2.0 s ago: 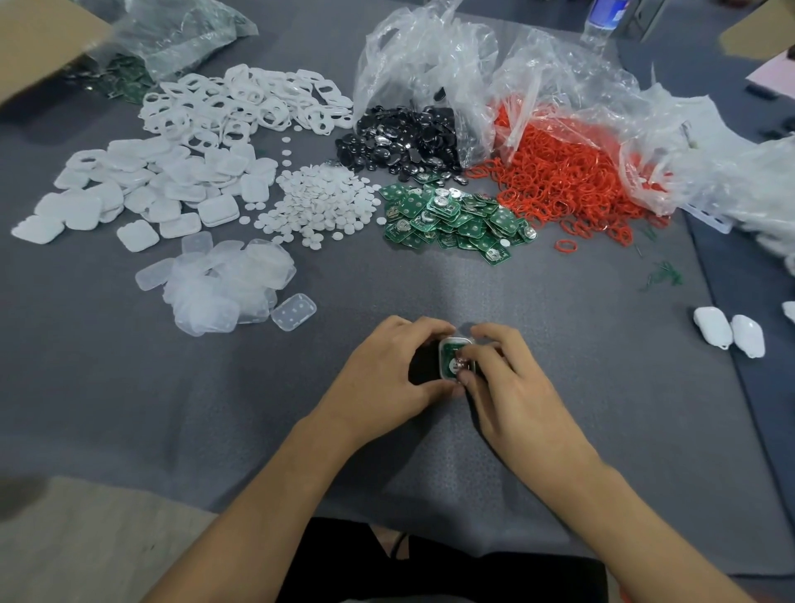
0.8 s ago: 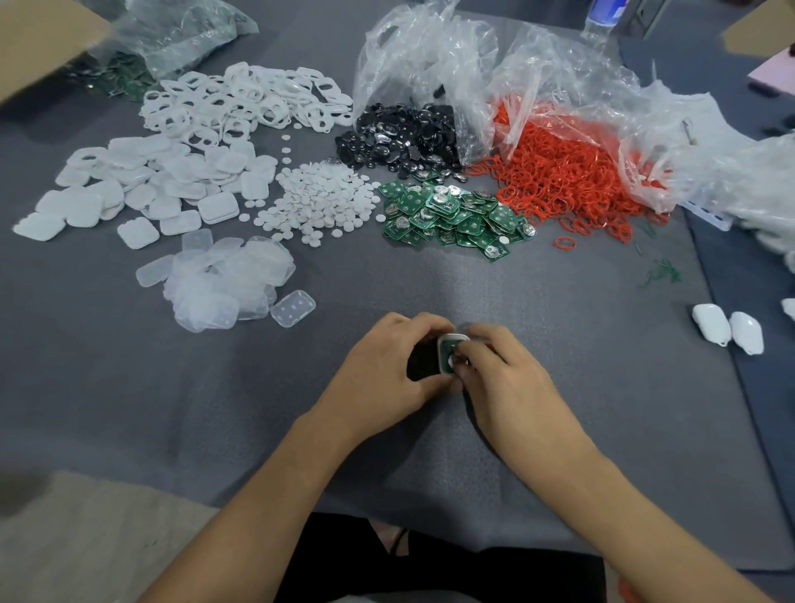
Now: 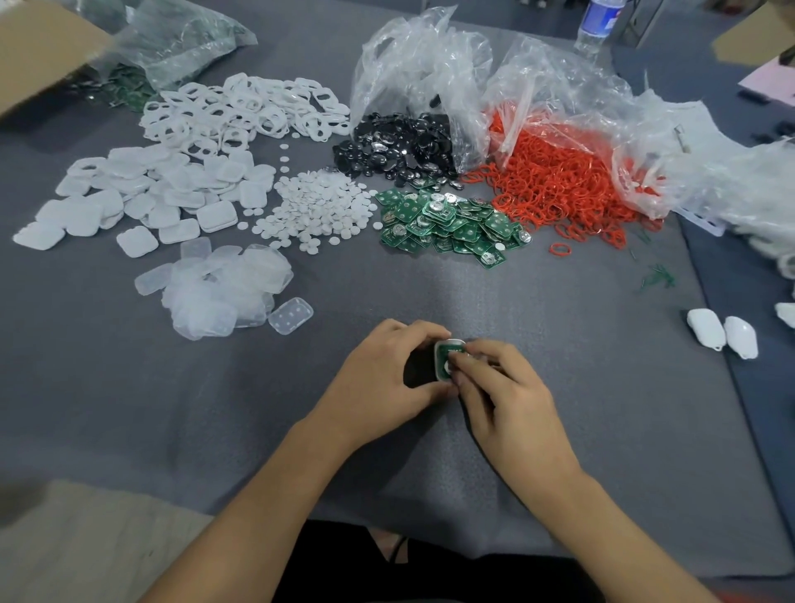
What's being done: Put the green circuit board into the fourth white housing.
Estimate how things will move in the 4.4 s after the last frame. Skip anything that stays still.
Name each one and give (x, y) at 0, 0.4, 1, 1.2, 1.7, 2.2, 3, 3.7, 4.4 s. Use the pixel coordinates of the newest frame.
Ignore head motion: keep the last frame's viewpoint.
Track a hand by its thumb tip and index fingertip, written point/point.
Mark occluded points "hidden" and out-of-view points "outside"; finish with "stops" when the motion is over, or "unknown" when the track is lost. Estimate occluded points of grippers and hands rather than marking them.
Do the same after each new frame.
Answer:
right hand: (467, 375)/(459, 355) (465, 372)/(456, 356) (464, 371)/(461, 349) (462, 370)/(460, 350) (461, 371)/(460, 357) (463, 369)/(462, 356) (464, 368)/(461, 355) (463, 374)/(458, 368) (464, 369)/(448, 339)

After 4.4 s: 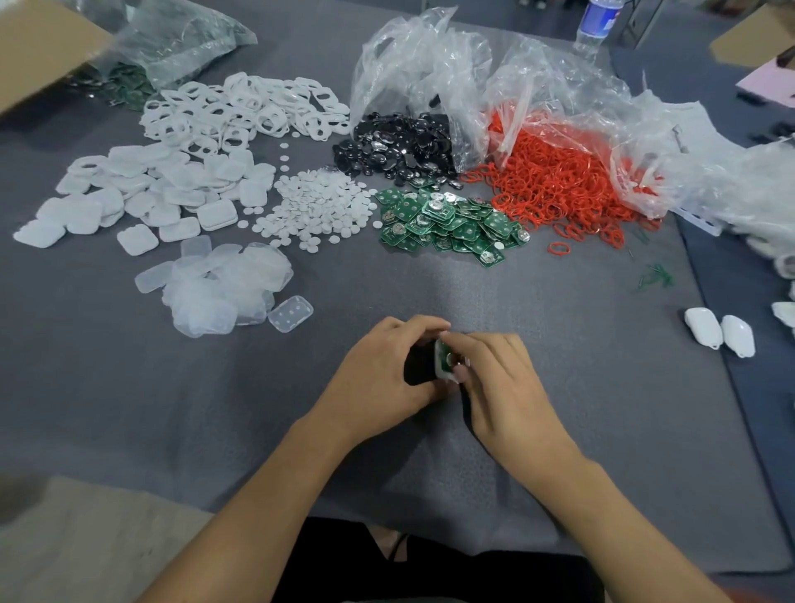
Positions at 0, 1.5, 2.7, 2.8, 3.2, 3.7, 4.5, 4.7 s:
right hand: (463, 367)/(447, 336) (453, 369)/(452, 354) (458, 373)/(449, 365) (462, 368)/(449, 357) (456, 368)/(451, 350) (460, 371)/(452, 359) (460, 372)/(452, 359) (461, 372)/(452, 352)

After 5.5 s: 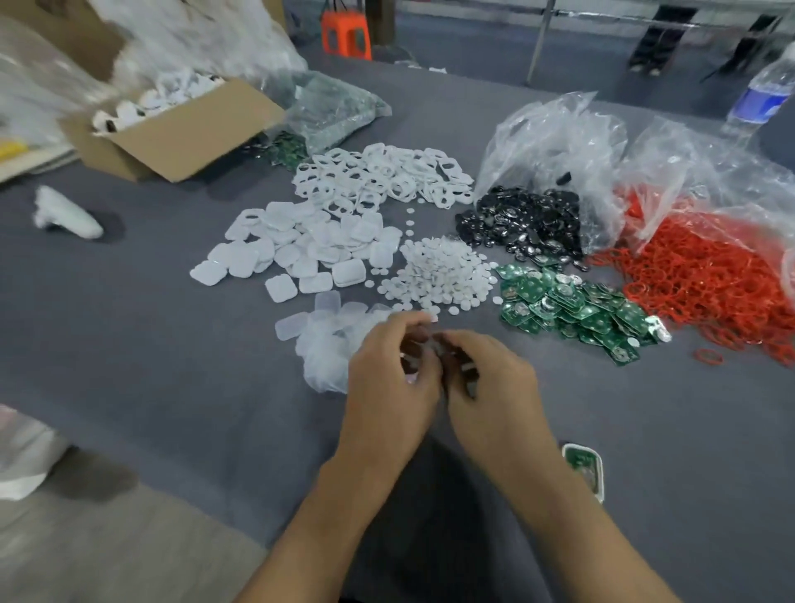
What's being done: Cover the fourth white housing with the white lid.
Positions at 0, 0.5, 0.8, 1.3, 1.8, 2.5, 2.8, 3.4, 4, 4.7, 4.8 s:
white plastic lid: hidden hidden (341, 235) (451, 337) (634, 449) (647, 492) (615, 514) (586, 572) (612, 513) (581, 471) (582, 470)
left hand: (426, 347)/(433, 317) (337, 261)/(335, 255) (328, 238)/(335, 230) (423, 339)/(437, 309) (631, 482)/(634, 407) (691, 539)/(654, 438) (625, 554)/(612, 467) (562, 550)/(554, 501) (572, 505)/(566, 426) (569, 496)/(558, 408) (568, 497)/(559, 409)
right hand: (449, 368)/(428, 337) (361, 257)/(357, 257) (355, 241)/(347, 237) (482, 346)/(469, 316) (624, 452)/(652, 439) (680, 504)/(689, 472) (662, 529)/(643, 491) outside/(595, 584) (613, 548)/(609, 496) (591, 501)/(576, 460) (589, 501)/(574, 462)

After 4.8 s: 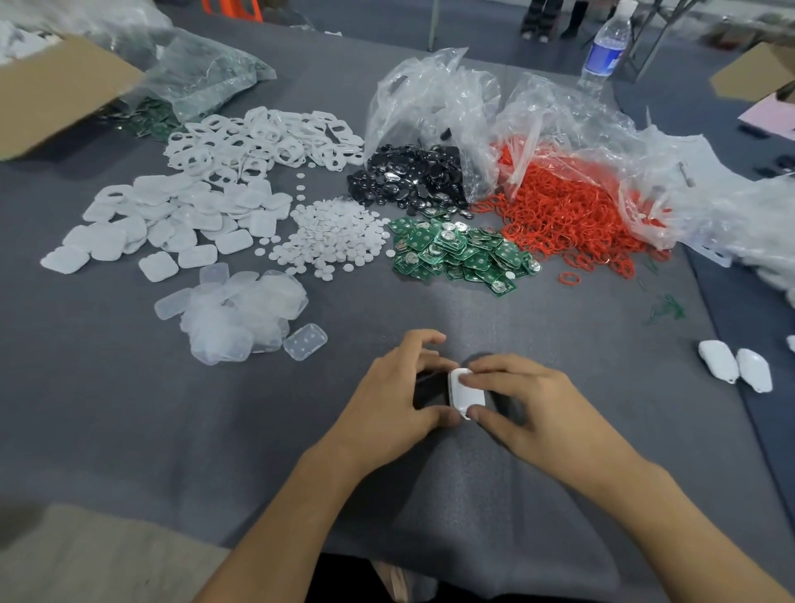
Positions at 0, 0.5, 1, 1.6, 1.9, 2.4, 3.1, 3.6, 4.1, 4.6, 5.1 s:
white plastic housing: (465, 394) (466, 394) (468, 392) (465, 388) (470, 397) (469, 395) (443, 411) (563, 397) (758, 444) outside outside
white plastic lid: (467, 390) (468, 390) (468, 387) (465, 383) (470, 393) (469, 391) (443, 405) (565, 394) (760, 441) outside outside
left hand: (457, 416)/(444, 342) (457, 401)/(455, 357) (459, 400)/(469, 361) (459, 398)/(461, 367) (463, 406)/(467, 385) (466, 399)/(465, 374) (437, 410)/(443, 387) (538, 393)/(542, 363) (705, 445)/(730, 415) (760, 471)/outside (568, 383)/(590, 356)
right hand: (474, 415)/(460, 385) (477, 410)/(466, 393) (475, 419)/(471, 374) (471, 392)/(471, 366) (473, 388)/(467, 374) (485, 386)/(474, 380) (452, 403)/(454, 403) (551, 411)/(566, 381) (733, 445)/(766, 442) outside (596, 374)/(600, 360)

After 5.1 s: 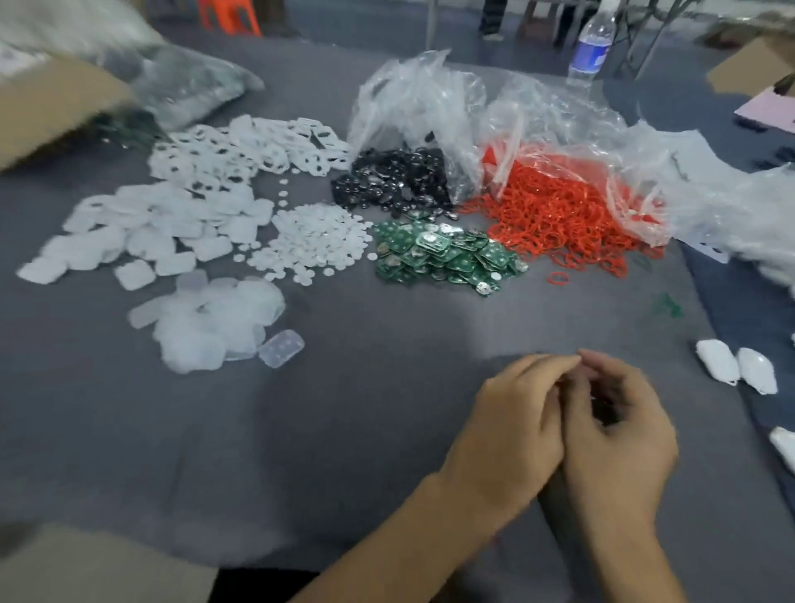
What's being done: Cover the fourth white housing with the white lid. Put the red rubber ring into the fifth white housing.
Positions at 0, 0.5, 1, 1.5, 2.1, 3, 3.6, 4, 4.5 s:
white plastic housing: hidden hidden hidden (274, 134) (382, 293) (444, 408) (442, 414) (439, 417) (435, 421)
left hand: (545, 384)/(568, 355) (291, 264)/(309, 244) (245, 155)/(255, 156) (245, 131)/(256, 134) (352, 275)/(350, 262) (445, 385)/(447, 352) (434, 373)/(437, 373) (542, 289)/(552, 277) (541, 282)/(545, 284)
right hand: (575, 374)/(578, 359) (309, 265)/(299, 248) (280, 154)/(271, 151) (268, 136)/(267, 123) (380, 281)/(378, 273) (451, 420)/(458, 441) (456, 413)/(444, 406) (556, 301)/(551, 287) (565, 292)/(559, 287)

